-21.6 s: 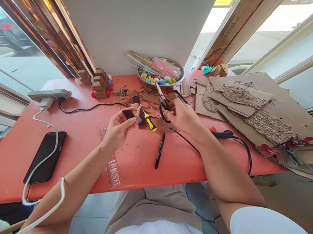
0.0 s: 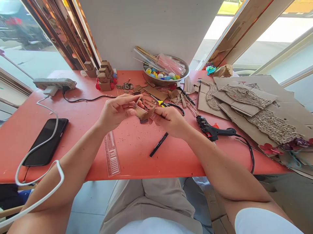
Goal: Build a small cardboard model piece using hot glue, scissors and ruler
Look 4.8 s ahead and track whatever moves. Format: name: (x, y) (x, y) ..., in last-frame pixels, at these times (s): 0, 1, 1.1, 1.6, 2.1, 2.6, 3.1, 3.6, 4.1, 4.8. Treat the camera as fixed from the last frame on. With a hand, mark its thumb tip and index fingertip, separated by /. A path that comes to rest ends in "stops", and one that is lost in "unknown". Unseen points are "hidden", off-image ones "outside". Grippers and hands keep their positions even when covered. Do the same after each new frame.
small folded cardboard piece: (143, 112) (143, 111) (140, 111) (140, 113) (141, 111) (148, 110) (147, 111) (149, 111) (149, 111) (141, 118)
thin pink straw: (143, 109) (141, 110) (140, 112) (139, 113) (139, 111) (145, 108) (144, 109) (146, 109) (146, 110) (141, 116)
left hand: (140, 111)/(141, 97) (143, 115)/(141, 101) (148, 118)/(144, 106) (155, 126)/(148, 113) (153, 121)/(146, 107) (148, 114)/(145, 102) (146, 115)/(145, 103) (149, 115)/(146, 102) (147, 116)/(146, 104) (140, 122)/(137, 115)
right hand: (147, 112)/(149, 122) (148, 111)/(154, 121) (147, 112)/(153, 122) (147, 116)/(156, 124) (148, 113)/(157, 119) (154, 110)/(166, 115) (146, 108)/(154, 119) (156, 111)/(164, 118) (149, 113)/(157, 119) (149, 117)/(149, 122)

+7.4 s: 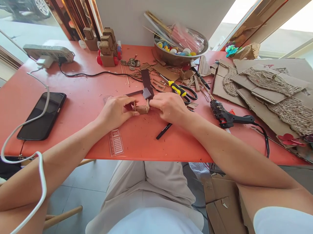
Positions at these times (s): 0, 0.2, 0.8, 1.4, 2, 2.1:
left hand: (136, 111)/(138, 105) (136, 111)/(137, 104) (136, 111)/(137, 104) (136, 111)/(138, 105) (142, 114)/(138, 106) (143, 114)/(136, 107)
right hand: (153, 107)/(149, 113) (150, 107)/(149, 113) (153, 106)/(148, 111) (149, 108)/(148, 113) (141, 106)/(139, 112) (141, 106)/(139, 112)

